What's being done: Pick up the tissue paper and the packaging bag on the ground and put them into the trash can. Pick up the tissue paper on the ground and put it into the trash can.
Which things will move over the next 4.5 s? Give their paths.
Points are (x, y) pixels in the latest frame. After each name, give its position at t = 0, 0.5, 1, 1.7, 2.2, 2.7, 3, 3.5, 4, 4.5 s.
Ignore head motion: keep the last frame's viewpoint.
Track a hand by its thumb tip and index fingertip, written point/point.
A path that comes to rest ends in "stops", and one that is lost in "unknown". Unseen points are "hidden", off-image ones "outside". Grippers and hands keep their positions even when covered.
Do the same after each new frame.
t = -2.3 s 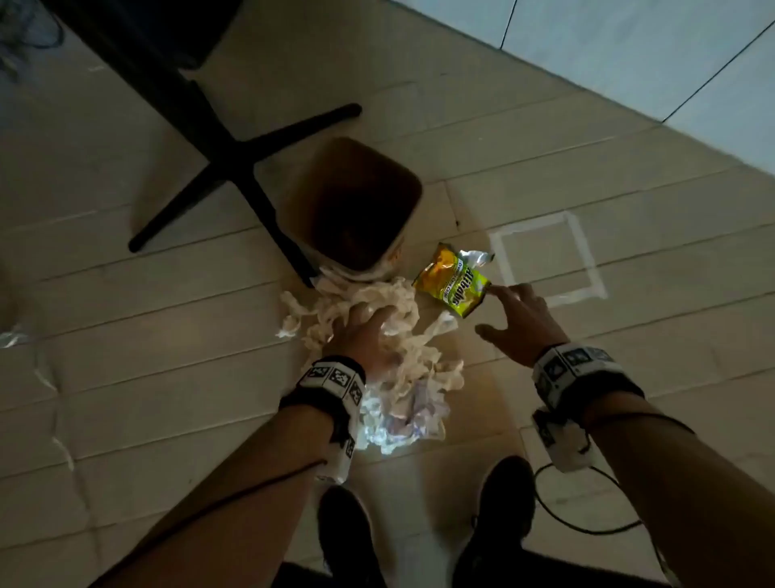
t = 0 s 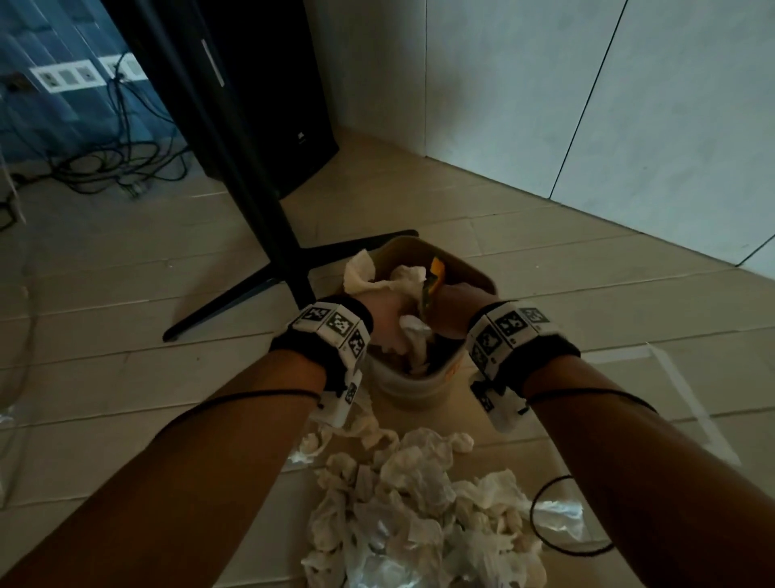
bunch of twisted tissue strips: (397, 295) (409, 329) (409, 329) (409, 329) (409, 329) (409, 329) hidden hidden hidden hidden
white and lilac tissue wad: (470, 552) (470, 552) (470, 552) outside outside (492, 419) (456, 258) (406, 294) (419, 330) (419, 330)
left hand: (413, 343)/(416, 321) (376, 272)/(372, 282) (384, 434)/(371, 399) outside/(443, 535) outside/(463, 532) (487, 488)/(476, 351) (470, 310)/(433, 191) (428, 334)/(414, 288) (400, 316)/(375, 270) (396, 490)/(363, 424)
right hand: (419, 304)/(436, 270) (525, 325)/(509, 324) (497, 469)/(524, 450) (483, 534)/(501, 529) (460, 560)/(471, 542) (481, 379)/(472, 357) (442, 194)/(441, 197) (415, 341)/(421, 308) (487, 284)/(496, 260) (479, 458)/(504, 432)

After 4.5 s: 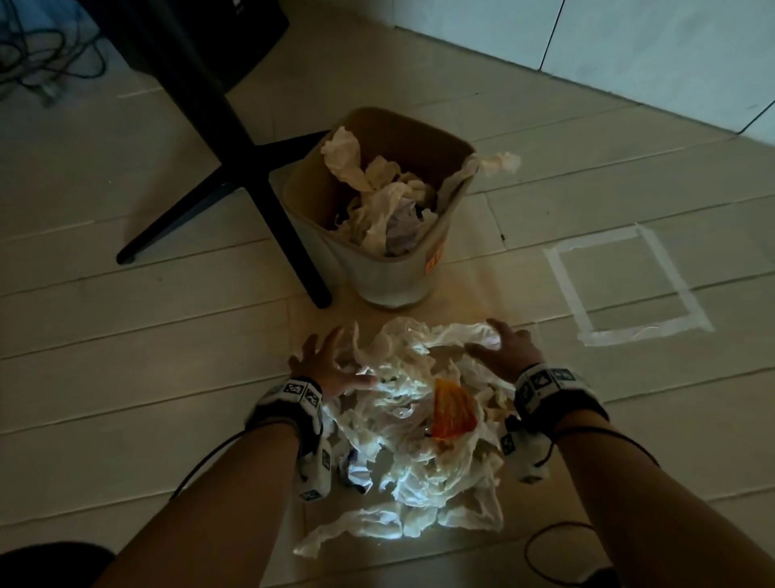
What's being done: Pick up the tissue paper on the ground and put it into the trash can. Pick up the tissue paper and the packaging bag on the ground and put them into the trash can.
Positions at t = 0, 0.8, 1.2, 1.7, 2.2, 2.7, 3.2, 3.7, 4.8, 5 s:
bunch of crumpled white tissue: (395, 360) (426, 356) (453, 313) (389, 75) (368, 161) (377, 180) (377, 196) stops
bunch of crumpled white tissue: (430, 481) (430, 481) (430, 481) (430, 481) (430, 481) (430, 481) (430, 481) (430, 481) (447, 497) (466, 490)
orange packaging bag: (452, 410) (452, 410) (452, 410) (452, 410) (452, 410) (452, 410) (452, 410) (452, 410) (451, 433) (458, 428)
left hand: (380, 382)/(343, 326) (424, 382)/(416, 339) (450, 323)/(438, 269) (405, 74)/(374, 14) (395, 224)/(392, 215) (383, 210)/(377, 173) (305, 331)/(277, 304) (366, 460)/(350, 410) (489, 519)/(418, 450) (481, 507)/(432, 424)
right hand: (462, 346)/(487, 321) (429, 360)/(427, 355) (449, 276)/(440, 301) (388, 14)/outside (386, 202)/(402, 204) (395, 198)/(384, 170) (463, 303)/(462, 274) (444, 474)/(446, 388) (457, 453)/(462, 409) (459, 455)/(463, 415)

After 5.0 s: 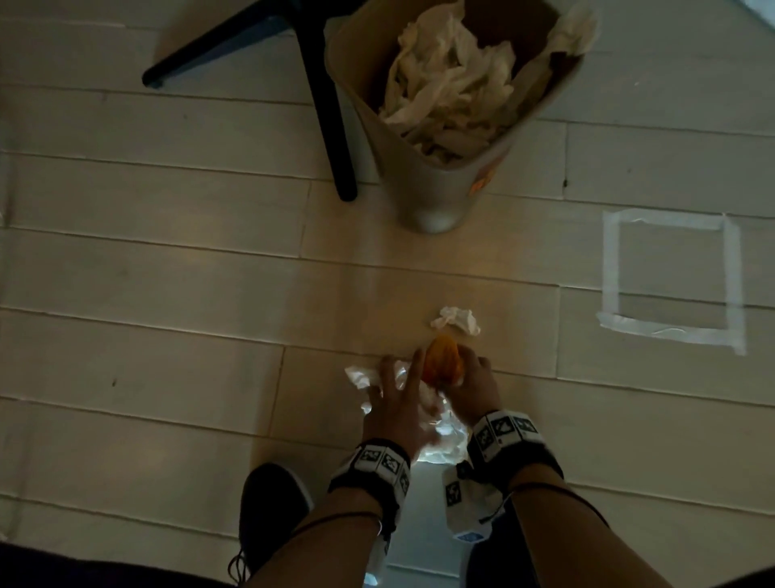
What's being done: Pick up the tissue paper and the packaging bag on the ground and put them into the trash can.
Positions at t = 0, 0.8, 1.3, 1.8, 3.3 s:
bunch of crumpled white tissue: (430, 418) (447, 373) (594, 122) (465, 87) (471, 109)
orange packaging bag: (442, 361) (475, 330) outside outside (457, 66)
left hand: (438, 433)/(418, 349) (435, 363)/(448, 330) (579, 135)/(565, 51) (464, 109)/(463, 13) (474, 338)/(493, 315)
right hand: (434, 384)/(451, 350) (452, 348)/(448, 348) (585, 93)/(579, 59) (461, 27)/(457, 21) (549, 238)/(547, 219)

